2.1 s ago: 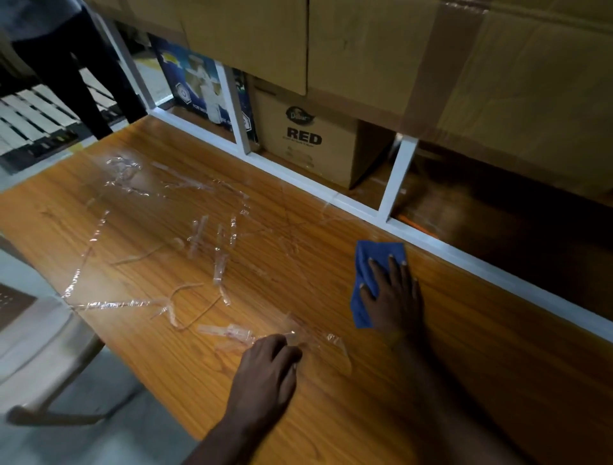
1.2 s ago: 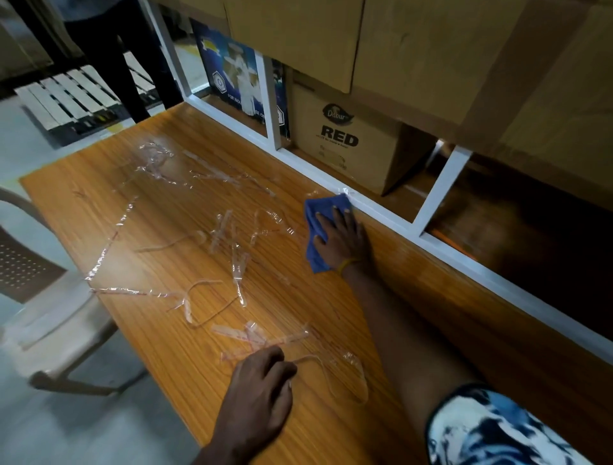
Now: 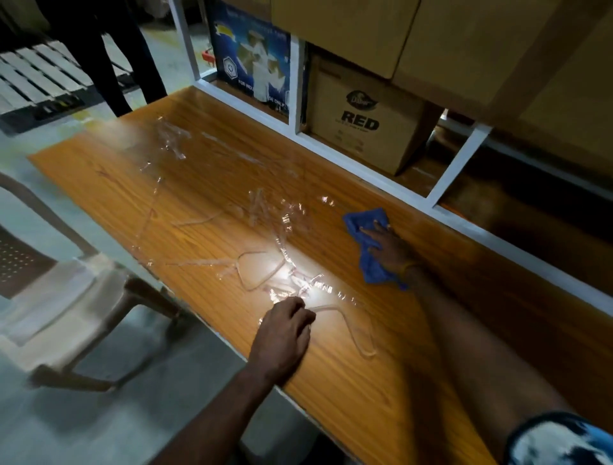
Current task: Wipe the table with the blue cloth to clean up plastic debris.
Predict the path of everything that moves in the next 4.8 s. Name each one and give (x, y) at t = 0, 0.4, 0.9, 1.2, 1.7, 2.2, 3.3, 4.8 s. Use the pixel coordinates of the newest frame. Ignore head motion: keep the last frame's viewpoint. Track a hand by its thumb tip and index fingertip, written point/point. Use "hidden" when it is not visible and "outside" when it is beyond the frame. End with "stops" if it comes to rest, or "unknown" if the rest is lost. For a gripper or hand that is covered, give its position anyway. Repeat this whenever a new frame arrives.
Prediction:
blue cloth: (373, 244) (349, 298) (320, 281) (352, 289) (316, 249) (329, 184) (278, 218) (263, 194)
bunch of clear plastic strips: (284, 251) (284, 251) (263, 242) (262, 236) (262, 236) (262, 236) (256, 248) (249, 262)
left hand: (307, 326)/(311, 317) (276, 316)/(284, 306) (264, 332)/(271, 321) (272, 319)/(281, 313) (273, 298)/(277, 293) (284, 284)/(287, 282) (274, 272)/(277, 263) (203, 271)/(205, 268)
right hand: (371, 249)/(364, 229) (331, 298)/(347, 276) (307, 279)/(321, 258) (338, 292)/(359, 275) (311, 257)/(312, 231) (321, 191)/(325, 174) (283, 222)/(271, 207) (257, 206)/(256, 185)

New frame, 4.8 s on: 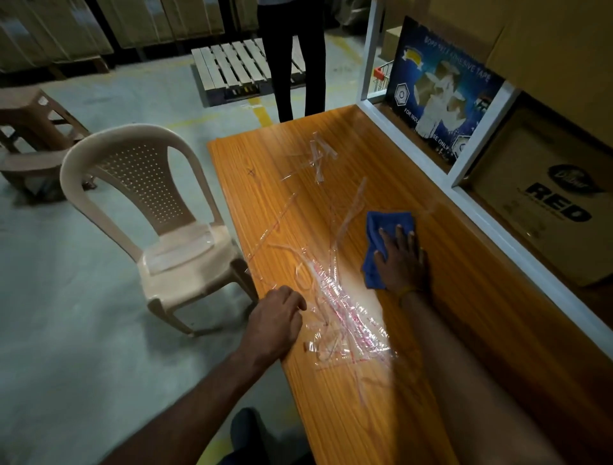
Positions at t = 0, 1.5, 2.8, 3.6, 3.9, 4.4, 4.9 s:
blue cloth: (388, 246) (402, 250) (351, 300) (292, 294) (274, 292) (260, 305) (249, 317)
bunch of clear plastic strips: (343, 314) (343, 314) (314, 292) (268, 280) (246, 293) hidden hidden
left hand: (298, 314)/(301, 309) (272, 324)/(284, 317) (316, 437)/(320, 425) (309, 462)/(311, 450) (319, 454)/(326, 431) (311, 458)/(323, 439) (310, 452)/(321, 440)
right hand: (376, 257)/(383, 233) (408, 257)/(400, 237) (332, 308)/(354, 280) (280, 302)/(290, 270) (268, 301)/(266, 273) (266, 312)/(251, 298) (263, 319)/(248, 300)

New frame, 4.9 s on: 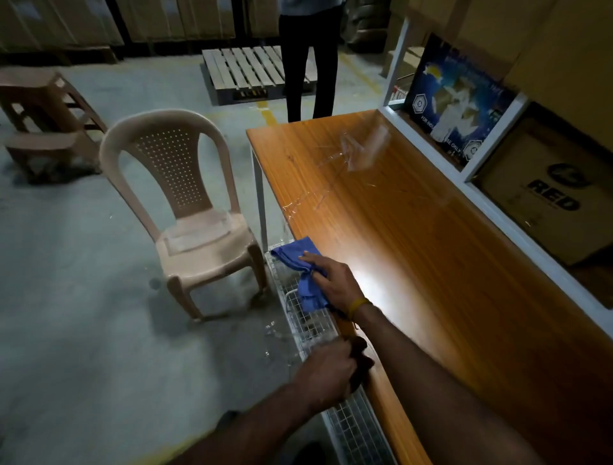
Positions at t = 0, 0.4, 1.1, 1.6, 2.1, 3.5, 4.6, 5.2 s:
blue cloth: (305, 271) (391, 290) (353, 269) (373, 255) (405, 181) (296, 232) (375, 194) (369, 175)
left hand: (365, 375)/(371, 368) (341, 348)/(351, 341) (320, 309)/(330, 304) (326, 256)/(330, 256) (346, 253)/(351, 244) (330, 280)/(335, 274) (336, 215)/(341, 211) (340, 198)/(343, 194)
right hand: (317, 273)/(304, 257) (387, 295)/(385, 274) (346, 275)/(352, 265) (361, 258)/(373, 239) (392, 184)/(403, 173) (301, 234)/(289, 230) (368, 200)/(375, 185) (364, 178)/(367, 164)

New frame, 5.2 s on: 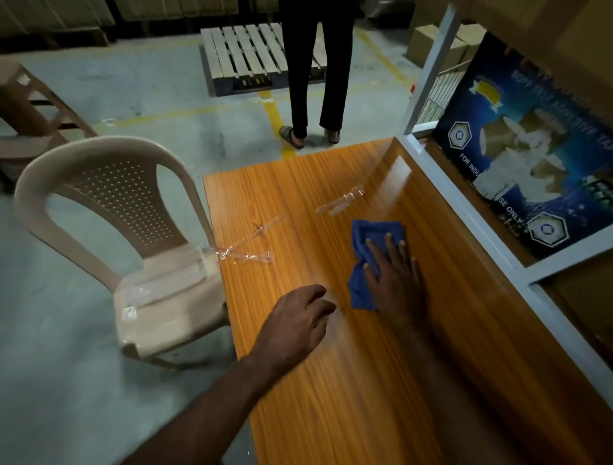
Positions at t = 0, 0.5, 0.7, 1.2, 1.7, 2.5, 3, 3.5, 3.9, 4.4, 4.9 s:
blue cloth: (375, 261) (359, 191) (311, 203) (238, 270) (240, 307) (256, 347) (254, 318) (249, 257) (263, 243) (250, 246) (207, 247)
crumpled clear plastic scrap: (342, 200) (332, 206) (296, 222) (223, 297) hidden hidden hidden hidden hidden hidden hidden
left hand: (324, 317)/(331, 304) (327, 316)/(334, 300) (326, 321)/(333, 304) (313, 364)/(313, 349) (303, 432)/(311, 415) (299, 381)/(296, 347) (279, 352)/(274, 301) (260, 278)/(266, 267) (272, 266)/(299, 244) (260, 271)/(274, 244) (220, 258)/(229, 229)
right hand: (367, 267)/(374, 242) (353, 196)/(356, 176) (310, 209)/(305, 189) (243, 276)/(223, 259) (242, 317)/(224, 297) (330, 342)/(322, 320) (328, 351)/(321, 322) (302, 330)/(319, 298) (284, 307)/(309, 285) (272, 321)/(306, 293) (267, 327)/(298, 299)

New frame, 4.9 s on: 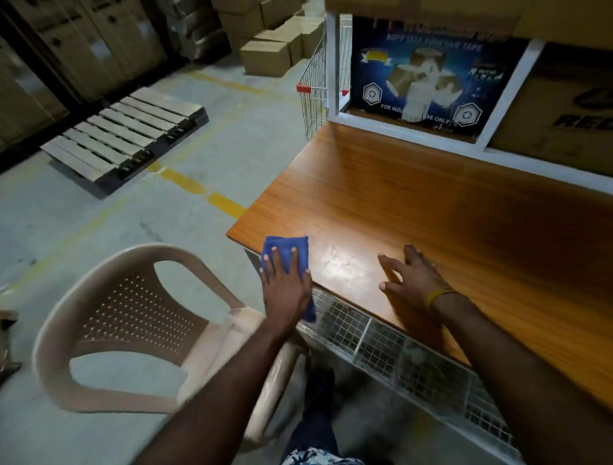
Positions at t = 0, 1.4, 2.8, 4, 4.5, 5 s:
blue cloth: (286, 273) (286, 200) (346, 164) (411, 172) (431, 169) (402, 182)
left hand: (304, 272)/(291, 249) (306, 204)/(307, 187) (362, 173)/(368, 158) (425, 187)/(438, 175) (450, 184)/(459, 171) (425, 193)/(430, 177)
right hand: (382, 285)/(381, 253) (352, 234)/(358, 215) (357, 192)/(367, 174) (403, 228)/(417, 206) (419, 259)/(437, 228) (425, 275)/(438, 240)

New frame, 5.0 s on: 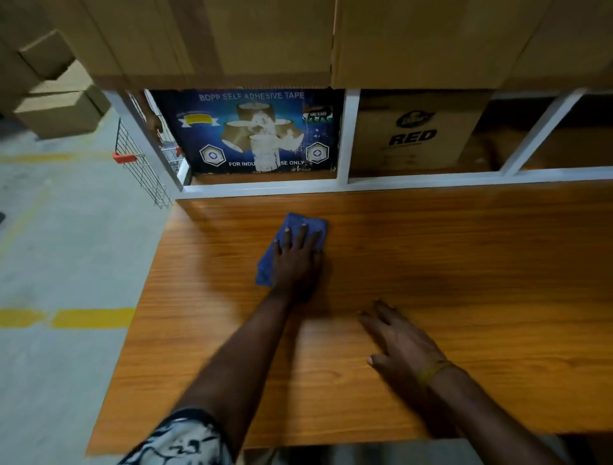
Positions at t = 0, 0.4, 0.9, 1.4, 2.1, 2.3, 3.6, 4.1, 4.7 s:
blue cloth: (292, 249) (277, 305) (279, 381) (378, 387) (383, 393) (339, 353) (329, 218) (399, 219) (395, 299)
left hand: (320, 253)/(316, 231) (302, 313)/(305, 285) (308, 392)/(313, 355) (413, 406)/(412, 367) (416, 411)/(419, 373) (372, 361)/(363, 326) (356, 214)/(345, 197) (421, 233)/(422, 216) (425, 289)/(399, 273)
right hand: (366, 355)/(358, 306) (374, 361)/(364, 311) (398, 389)/(387, 338) (449, 412)/(441, 361) (455, 415)/(444, 361) (456, 410)/(443, 362) (434, 305)/(429, 269) (436, 307)/(429, 271) (507, 339)/(490, 300)

